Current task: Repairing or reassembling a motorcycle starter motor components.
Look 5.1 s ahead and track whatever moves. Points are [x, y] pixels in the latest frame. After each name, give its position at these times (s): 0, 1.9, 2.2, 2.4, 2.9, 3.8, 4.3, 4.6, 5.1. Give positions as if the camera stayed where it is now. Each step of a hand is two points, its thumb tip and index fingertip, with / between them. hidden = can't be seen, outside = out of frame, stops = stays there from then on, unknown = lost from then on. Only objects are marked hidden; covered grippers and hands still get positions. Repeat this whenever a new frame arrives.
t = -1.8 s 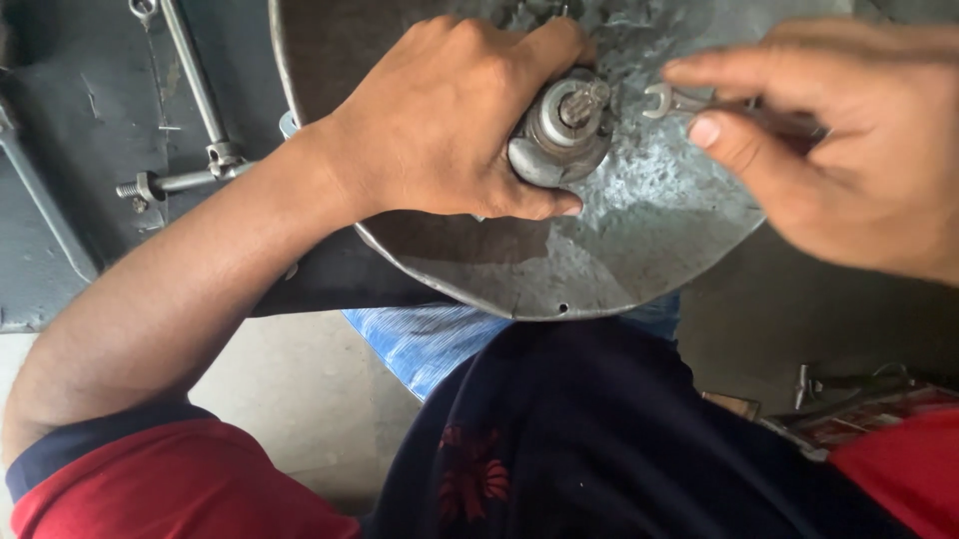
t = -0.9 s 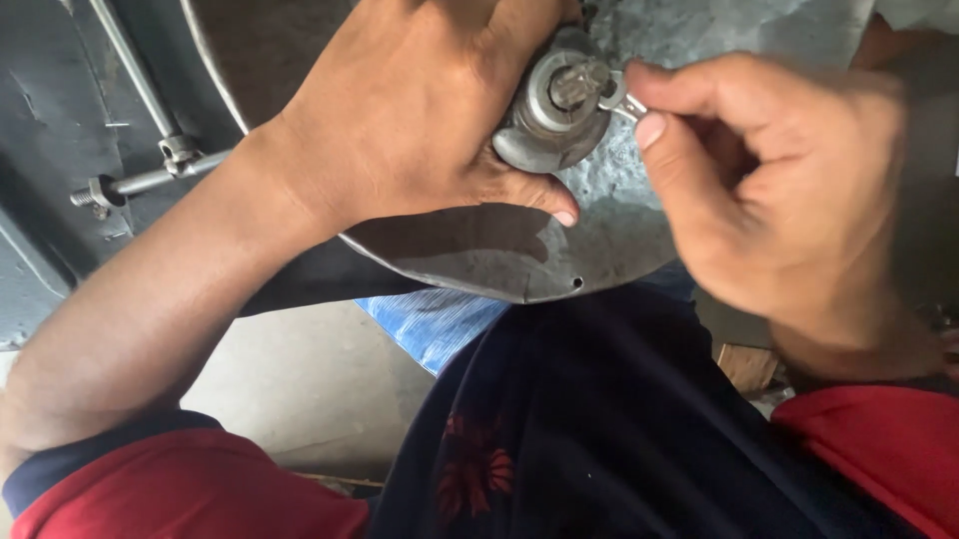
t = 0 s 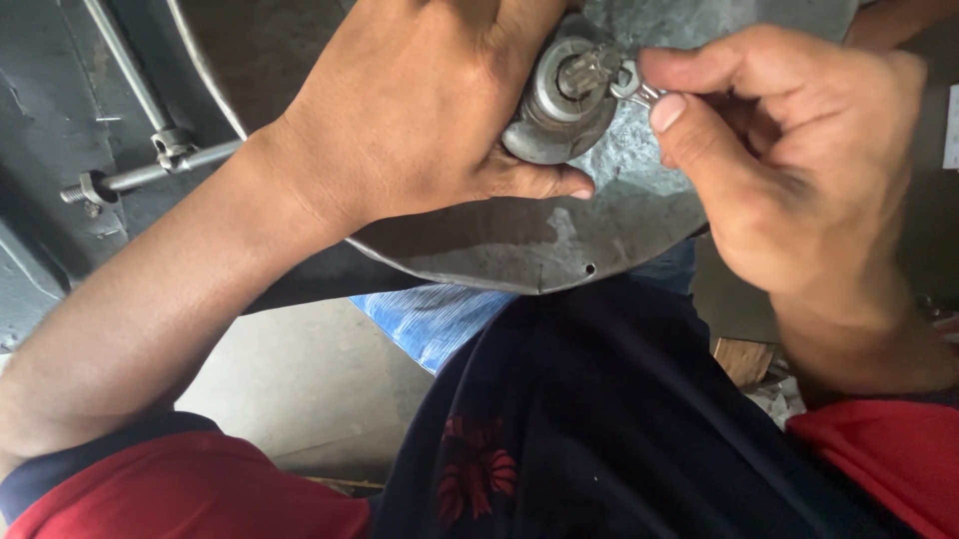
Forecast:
grey metal starter motor: [560, 102] [545, 110] [544, 85] [538, 84] [548, 105] [540, 105] [538, 100] stops
small open-ended spanner: [704, 120] hidden [697, 114] [717, 64] [717, 102] [682, 38] outside [666, 7] [755, 93]
left hand: [563, 209]/outside [544, 190]/[540, 26] [545, 177]/[529, 28] [542, 183]/[532, 17] [545, 210]/[561, 7] [533, 181]/[553, 7] [539, 193]/[556, 18] [538, 189]/[552, 16] [538, 189]/[557, 3]
right hand: [668, 83]/[659, 72] [672, 90]/[666, 85] [640, 136]/[631, 111] [654, 115]/[649, 96] [666, 93]/[679, 79] [617, 45]/[626, 19] outside [671, 27]/outside [715, 114]/[707, 57]

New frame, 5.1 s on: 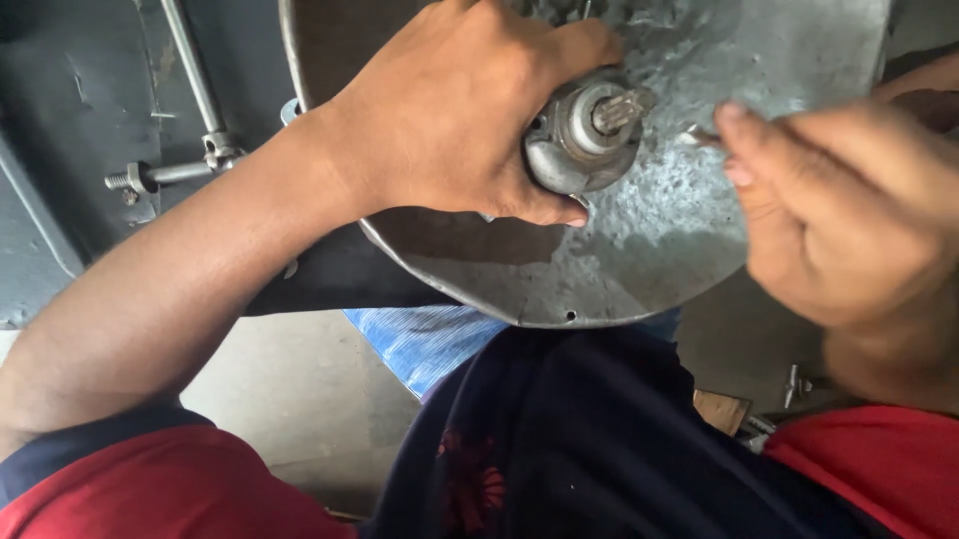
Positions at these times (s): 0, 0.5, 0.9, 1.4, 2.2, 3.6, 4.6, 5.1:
small open-ended spanner: [764, 150] [764, 148] [773, 101] [738, 129] [778, 101] [688, 110] [713, 105] [677, 92]
left hand: [566, 216]/[603, 58] [570, 216]/[606, 55] [572, 215]/[599, 62] [567, 217]/[602, 59] [572, 221]/[608, 60] [571, 215]/[608, 60] [554, 205]/[604, 50] [538, 203]/[637, 68]
right hand: [727, 164]/[726, 116] [714, 142]/[720, 117] [707, 113]/[706, 110] [703, 141]/[684, 117] [718, 111]/[698, 94] [718, 131]/[671, 101] [711, 63]/[697, 75] [719, 144]/[668, 125]

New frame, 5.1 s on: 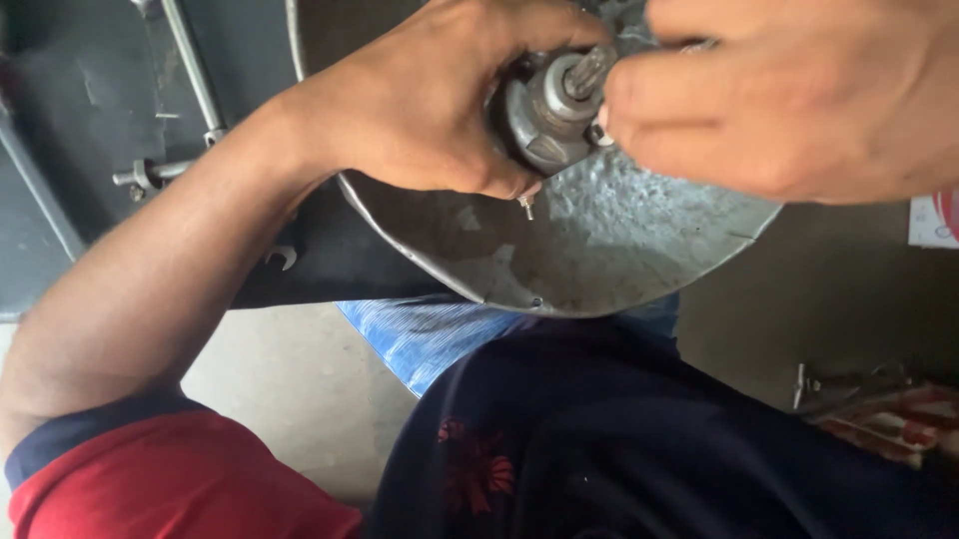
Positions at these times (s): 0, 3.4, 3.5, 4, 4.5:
grey metal starter motor: [551, 115] hidden [571, 95] stops

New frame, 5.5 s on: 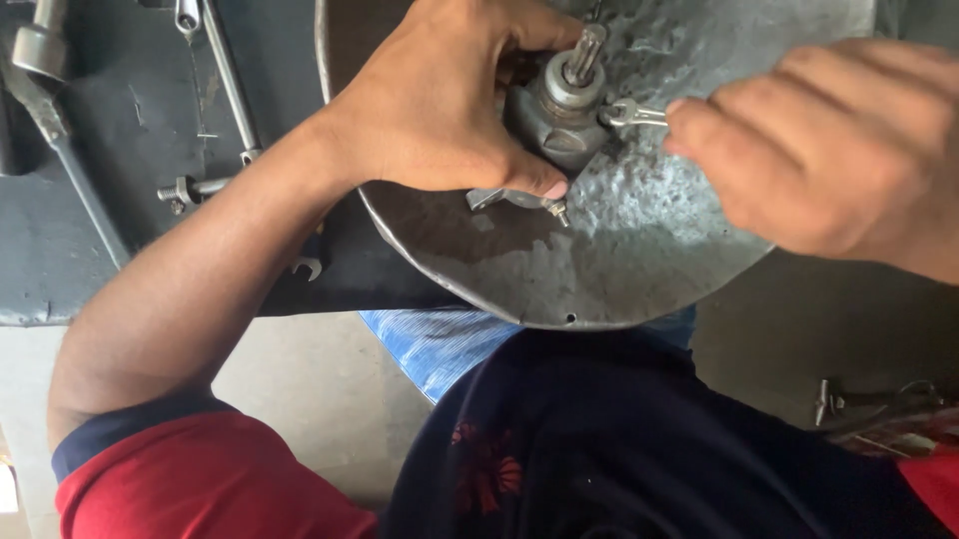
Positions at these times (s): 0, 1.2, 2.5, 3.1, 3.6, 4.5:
small open-ended spanner: [689, 121] [662, 88] hidden [698, 23] [686, 145] [654, 86]
left hand: [548, 192]/[576, 48] [546, 199]/[579, 49] [543, 198]/[583, 57] [541, 198]/[576, 52] [540, 204]/[572, 53] [535, 212]/[583, 60]
right hand: [683, 125]/[693, 104] [637, 62]/[646, 50] [691, 98]/[698, 59] [688, 15]/outside [684, 168]/[677, 139] [663, 65]/[656, 52]

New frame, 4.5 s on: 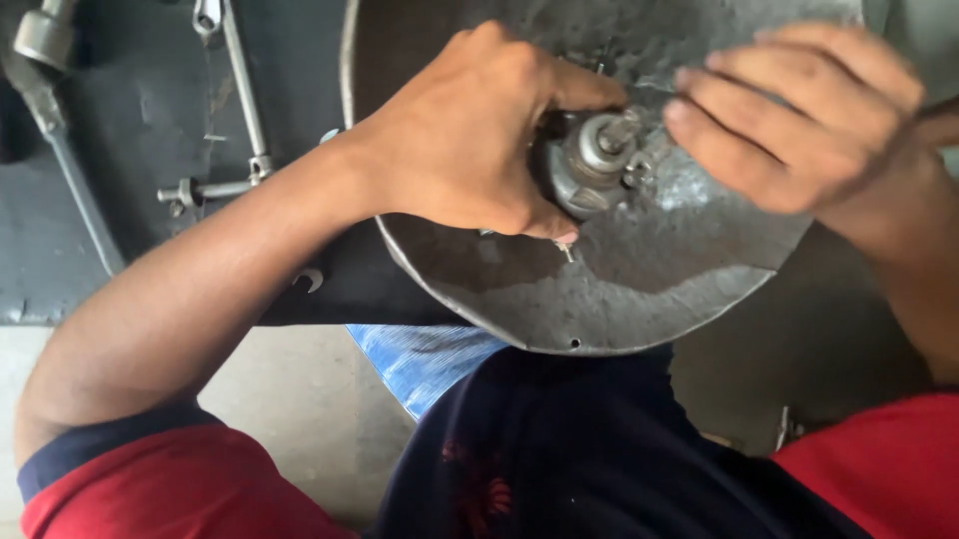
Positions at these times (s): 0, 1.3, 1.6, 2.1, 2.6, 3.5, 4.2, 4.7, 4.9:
grey metal starter motor: [587, 169] [579, 167] [580, 166] [562, 172] [562, 169] [562, 169] [568, 179] stops
small open-ended spanner: [677, 127] [672, 245] [630, 249] [754, 160] [749, 174] [696, 150] [663, 270] [633, 271] [636, 274]
left hand: [558, 235]/[617, 98] [560, 237]/[612, 96] [559, 236]/[606, 95] [541, 240]/[589, 104] [540, 239]/[585, 106] [539, 238]/[589, 109] [548, 259]/[594, 118] [555, 254]/[603, 114] [550, 254]/[595, 116]
right hand: [687, 109]/[681, 97] [659, 234]/[668, 220] [608, 220]/[628, 208] [709, 171]/[724, 165] [637, 164]/[653, 157] [639, 157]/[646, 146] [644, 293]/[665, 273] [602, 282]/[627, 247] [606, 288]/[622, 261]

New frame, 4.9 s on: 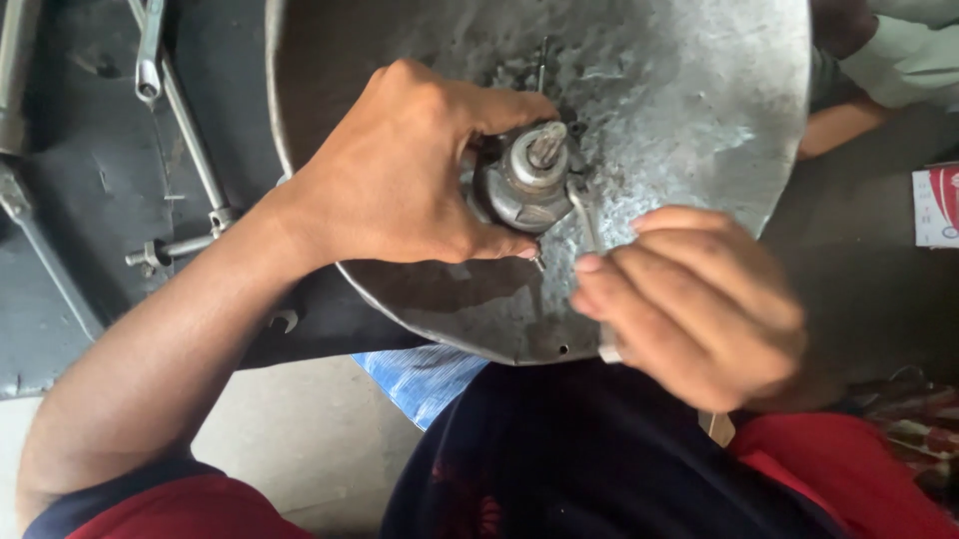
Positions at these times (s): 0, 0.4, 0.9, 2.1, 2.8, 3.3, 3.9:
small open-ended spanner: [595, 269] [664, 178] [652, 239] [635, 186] [667, 207] [613, 265] [654, 218]
left hand: [515, 255]/[539, 110] [517, 257]/[549, 130] [517, 250]/[540, 118] [510, 261]/[537, 132] [505, 251]/[538, 126] stops
right hand: [567, 286]/[578, 257] [661, 185]/[667, 176] [642, 226]/[662, 229] [632, 177]/[640, 182] [654, 215]/[660, 200] [589, 246]/[603, 238] [659, 209]/[657, 201]

